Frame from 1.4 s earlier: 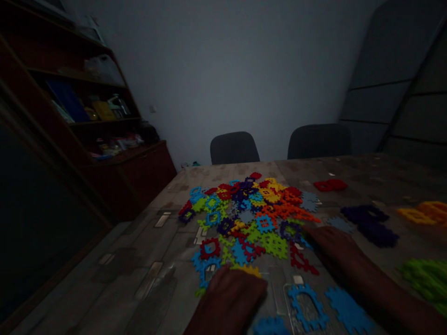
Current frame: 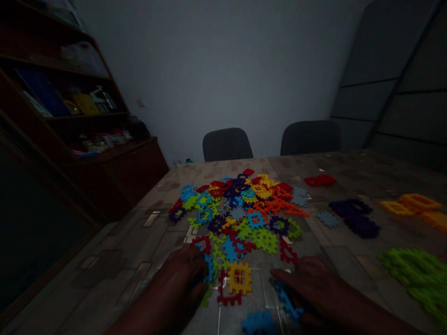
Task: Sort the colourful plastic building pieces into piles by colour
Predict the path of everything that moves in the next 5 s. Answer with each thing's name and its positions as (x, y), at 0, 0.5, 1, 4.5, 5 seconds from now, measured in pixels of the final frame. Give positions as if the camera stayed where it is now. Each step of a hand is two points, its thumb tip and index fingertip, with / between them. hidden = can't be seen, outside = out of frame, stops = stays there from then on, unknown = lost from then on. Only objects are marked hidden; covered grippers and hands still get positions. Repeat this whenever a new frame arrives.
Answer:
blue square window piece: (208, 268) (231, 278) (267, 314) hidden hidden
left hand: (198, 283)/(203, 286) (224, 290)/(221, 293) outside unknown
right hand: (297, 311)/(265, 273) (299, 288)/(276, 270) (275, 312)/(261, 296) (353, 173)/(348, 173) (339, 178)/(336, 174)

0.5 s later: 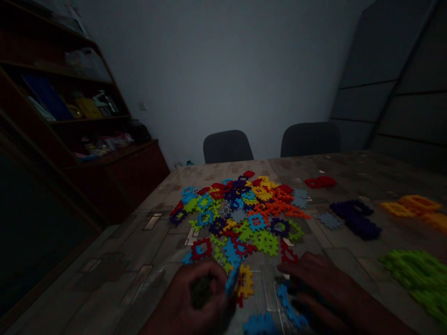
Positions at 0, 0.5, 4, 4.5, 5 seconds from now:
blue square window piece: (233, 280) (268, 317) hidden hidden hidden
blue toothed building piece: (261, 325) hidden hidden hidden (294, 229)
left hand: (225, 292)/(222, 296) outside unknown
right hand: (300, 290)/(277, 272) (276, 315)/(263, 299) (352, 175)/(348, 175) (339, 180)/(337, 175) unknown

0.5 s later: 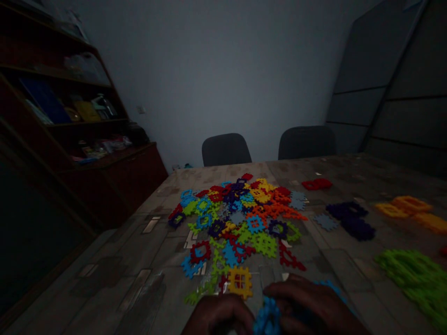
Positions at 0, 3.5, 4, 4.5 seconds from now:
right hand: (275, 315)/(262, 300) (347, 177)/(343, 177) (335, 182)/(333, 177) unknown

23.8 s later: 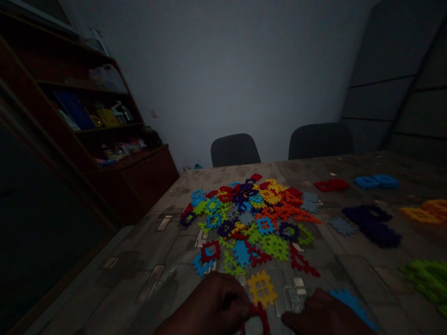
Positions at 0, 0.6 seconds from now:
left hand: (243, 309)/(246, 321) outside/(264, 314)
right hand: (302, 319)/(288, 322) (315, 285)/(291, 281)

